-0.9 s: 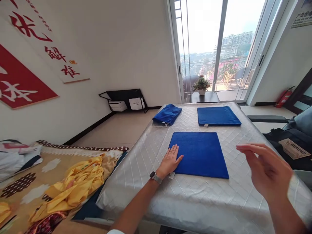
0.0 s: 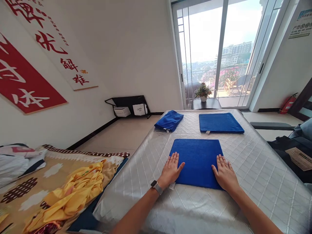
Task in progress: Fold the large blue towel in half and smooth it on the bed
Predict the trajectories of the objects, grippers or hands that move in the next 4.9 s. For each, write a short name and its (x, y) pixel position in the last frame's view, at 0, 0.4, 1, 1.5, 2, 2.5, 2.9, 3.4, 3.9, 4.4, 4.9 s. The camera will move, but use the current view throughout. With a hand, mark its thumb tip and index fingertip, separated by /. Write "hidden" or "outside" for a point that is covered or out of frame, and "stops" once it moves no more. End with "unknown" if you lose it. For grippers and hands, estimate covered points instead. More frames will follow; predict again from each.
left hand: (185, 165)/(180, 154) (180, 165)/(174, 155) (208, 162)/(204, 151) (199, 153)/(195, 145) (184, 149)/(179, 143) (182, 149)/(176, 143) (182, 149)/(176, 143) (217, 150)/(213, 143) (204, 145)/(200, 140) (187, 143)/(183, 138) (184, 142)/(180, 137)
right hand: (213, 167)/(217, 157) (212, 160)/(216, 152) (212, 156)/(214, 148) (212, 155)/(215, 147) (212, 154)/(215, 147) (211, 146)/(214, 140) stops

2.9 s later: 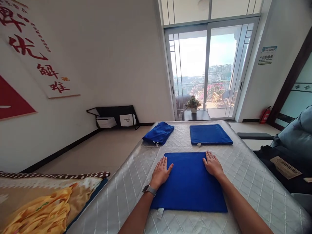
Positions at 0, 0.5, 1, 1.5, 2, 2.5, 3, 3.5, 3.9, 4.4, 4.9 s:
left hand: (172, 165)/(166, 158) (208, 164)/(205, 156) (195, 159)/(191, 153) (177, 157)/(173, 152) (174, 156)/(170, 151) (174, 156)/(170, 152) (177, 157)/(174, 152) (210, 167)/(206, 159) (182, 166)/(177, 158) (173, 165)/(167, 158) (172, 165)/(167, 158)
right hand: (204, 159)/(206, 152) (206, 161)/(206, 153) (204, 160)/(207, 152) (204, 160)/(207, 152) (204, 159)/(207, 152) (205, 162)/(208, 155) (204, 166)/(208, 158) (208, 169)/(208, 159) unknown

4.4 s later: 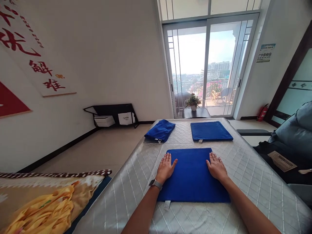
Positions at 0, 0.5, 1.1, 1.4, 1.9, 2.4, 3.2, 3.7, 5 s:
left hand: (177, 161)/(170, 155) (176, 161)/(170, 154) (186, 165)/(181, 156) (217, 176)/(213, 163) (184, 173)/(179, 163) (177, 171)/(171, 162) (189, 177)/(186, 162) (208, 186)/(203, 171) (187, 194)/(182, 176)
right hand: (208, 162)/(211, 154) (209, 166)/(211, 157) (207, 170)/(210, 161) (211, 173)/(209, 162) (208, 170)/(210, 161) (208, 170)/(210, 161) (209, 179)/(211, 168) (210, 180)/(211, 169) (212, 196)/(215, 182)

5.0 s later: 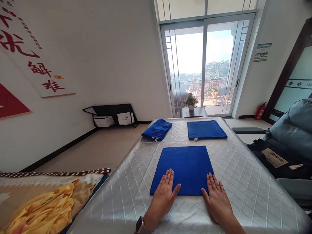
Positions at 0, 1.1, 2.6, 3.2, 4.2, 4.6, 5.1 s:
left hand: (179, 187)/(175, 171) (165, 197)/(156, 181) (187, 166)/(182, 157) (169, 157)/(164, 152) (181, 161)/(176, 151) (204, 162)/(201, 153) (176, 154)/(172, 148)
right hand: (202, 189)/(207, 176) (206, 191)/(208, 178) (200, 168)/(203, 159) (201, 167)/(204, 159) (199, 156)/(202, 150) stops

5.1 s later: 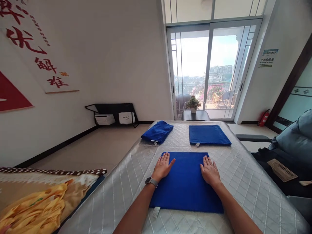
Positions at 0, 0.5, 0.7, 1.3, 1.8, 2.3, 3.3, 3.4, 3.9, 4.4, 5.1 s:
left hand: (176, 161)/(171, 154) (172, 160)/(167, 154) (172, 160)/(167, 154) (172, 160)/(167, 154) (205, 162)/(203, 156) (181, 158)/(177, 152) (172, 157)/(168, 152) (172, 157)/(168, 151) (172, 157)/(167, 152) (188, 166)/(186, 157) (172, 167)/(167, 159)

